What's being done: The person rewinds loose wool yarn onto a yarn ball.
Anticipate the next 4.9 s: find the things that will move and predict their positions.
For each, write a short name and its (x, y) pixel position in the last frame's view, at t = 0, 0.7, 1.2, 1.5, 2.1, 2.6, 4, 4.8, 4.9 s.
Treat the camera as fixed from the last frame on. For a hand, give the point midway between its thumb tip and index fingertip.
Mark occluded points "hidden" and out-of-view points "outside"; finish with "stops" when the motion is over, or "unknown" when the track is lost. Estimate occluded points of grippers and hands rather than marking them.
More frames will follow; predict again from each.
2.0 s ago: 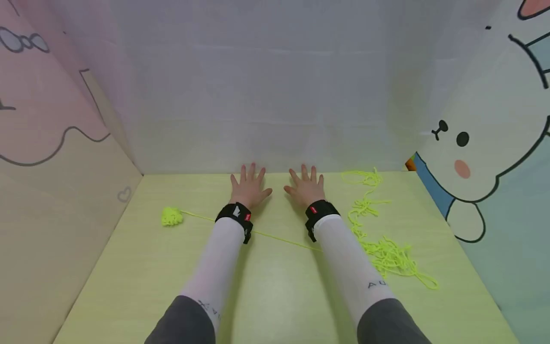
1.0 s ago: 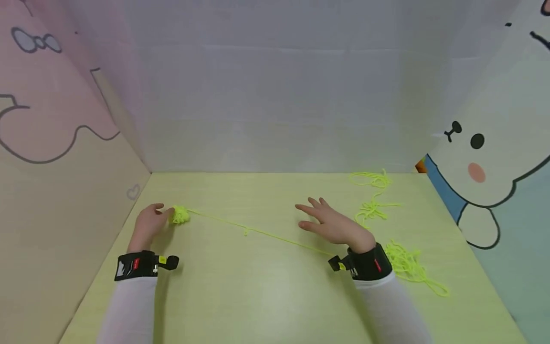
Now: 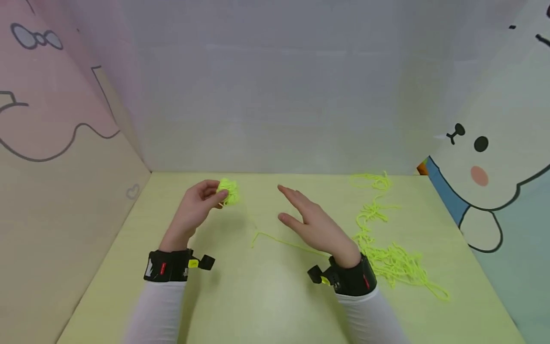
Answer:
neon yellow yarn ball: (228, 192) (268, 194) (263, 184) (265, 189) (277, 208) (277, 217) (271, 198) (279, 203) (278, 204)
left hand: (223, 190) (262, 189) (258, 181) (262, 184) (274, 204) (274, 213) (270, 193) (284, 206) (283, 207)
right hand: (279, 202) (274, 197) (267, 216) (277, 212) (288, 202) (285, 202) (281, 215) stops

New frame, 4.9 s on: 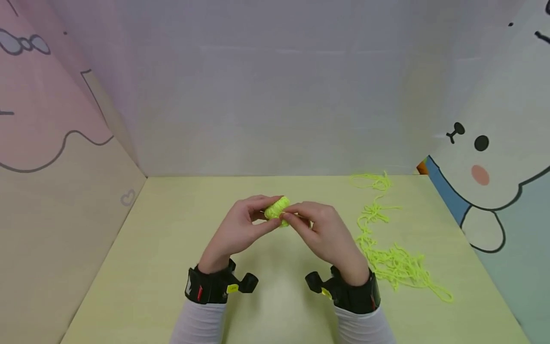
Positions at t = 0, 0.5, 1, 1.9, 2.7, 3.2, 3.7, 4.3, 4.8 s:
neon yellow yarn ball: (278, 209) (282, 223) (281, 215) (263, 183) (282, 197) (285, 209) (277, 205) (269, 188) (270, 186)
left hand: (283, 212) (284, 222) (281, 215) (260, 183) (281, 194) (284, 204) (277, 199) (266, 184) (267, 185)
right hand: (282, 218) (286, 212) (287, 204) (277, 227) (299, 203) (300, 189) (285, 191) (270, 219) (271, 221)

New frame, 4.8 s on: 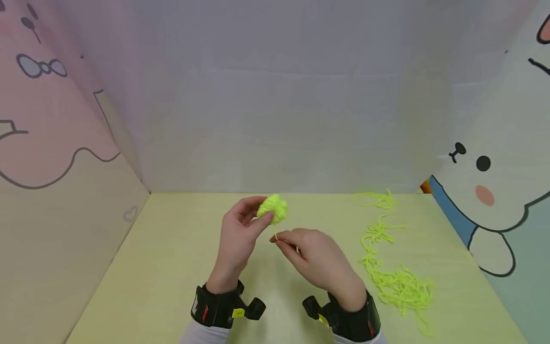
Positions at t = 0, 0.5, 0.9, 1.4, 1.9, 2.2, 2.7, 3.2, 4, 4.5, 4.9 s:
neon yellow yarn ball: (272, 208) (275, 218) (283, 234) (282, 232) (285, 238) (272, 215) (268, 208) (274, 215) (284, 234) (285, 231) (285, 230)
left hand: (269, 207) (275, 215) (282, 228) (278, 224) (280, 225) (265, 211) (263, 206) (271, 214) (282, 229) (284, 225) (287, 226)
right hand: (274, 244) (286, 232) (292, 223) (289, 220) (288, 222) (278, 234) (273, 246) (281, 233) (290, 225) (290, 219) (289, 220)

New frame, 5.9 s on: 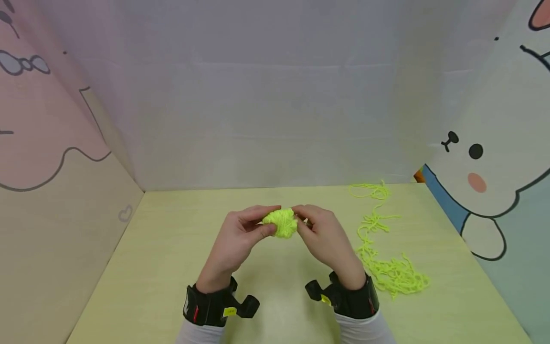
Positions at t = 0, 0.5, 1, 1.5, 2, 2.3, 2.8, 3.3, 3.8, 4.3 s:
neon yellow yarn ball: (281, 223) (273, 211) (269, 210) (279, 225) (284, 236) (288, 240) (280, 231) (264, 207) (271, 215) (279, 228)
loose neon yellow yarn: (390, 269) (389, 273) (386, 272) (389, 273) (391, 274) (392, 272) (388, 271) (382, 271) (378, 269) (375, 266)
left hand: (278, 218) (267, 208) (265, 209) (275, 224) (277, 237) (279, 239) (269, 232) (255, 211) (263, 216) (273, 226)
right hand: (288, 218) (270, 242) (275, 230) (285, 225) (286, 225) (290, 223) (285, 229) (272, 246) (282, 233) (288, 225)

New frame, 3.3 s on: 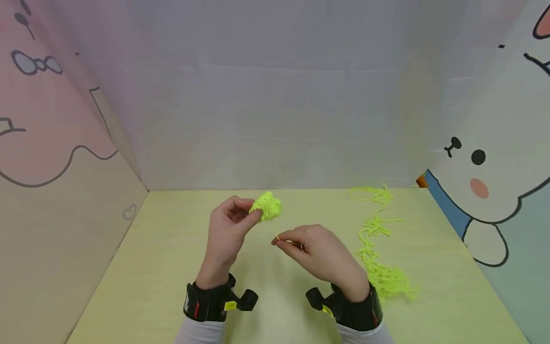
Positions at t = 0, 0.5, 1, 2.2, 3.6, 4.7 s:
neon yellow yarn ball: (267, 206) (274, 215) (282, 228) (274, 213) (286, 234) (281, 204)
loose neon yellow yarn: (383, 273) (380, 271) (378, 268) (372, 261) (369, 257) (368, 254)
left hand: (259, 210) (267, 215) (276, 226) (264, 216) (281, 231) (270, 205)
right hand: (275, 246) (285, 232) (291, 225) (276, 239) (288, 231) (286, 236)

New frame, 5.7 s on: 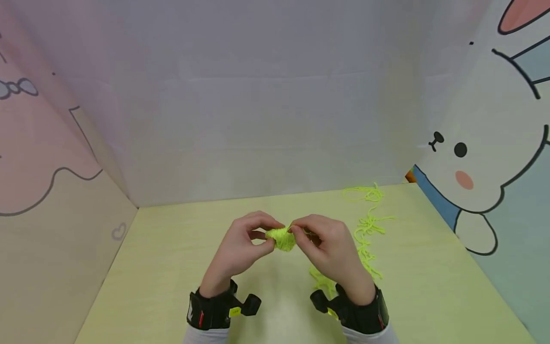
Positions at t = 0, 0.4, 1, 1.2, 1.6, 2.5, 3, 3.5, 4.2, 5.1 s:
neon yellow yarn ball: (282, 238) (284, 243) (276, 232) (270, 217) (264, 210) (274, 225) (285, 248) (267, 213) (277, 225) (291, 239)
left hand: (278, 234) (277, 237) (268, 225) (263, 214) (257, 207) (270, 217) (278, 237) (257, 209) (271, 218) (296, 232)
right hand: (290, 232) (292, 224) (287, 231) (281, 243) (278, 250) (283, 238) (290, 227) (279, 245) (281, 243) (289, 222)

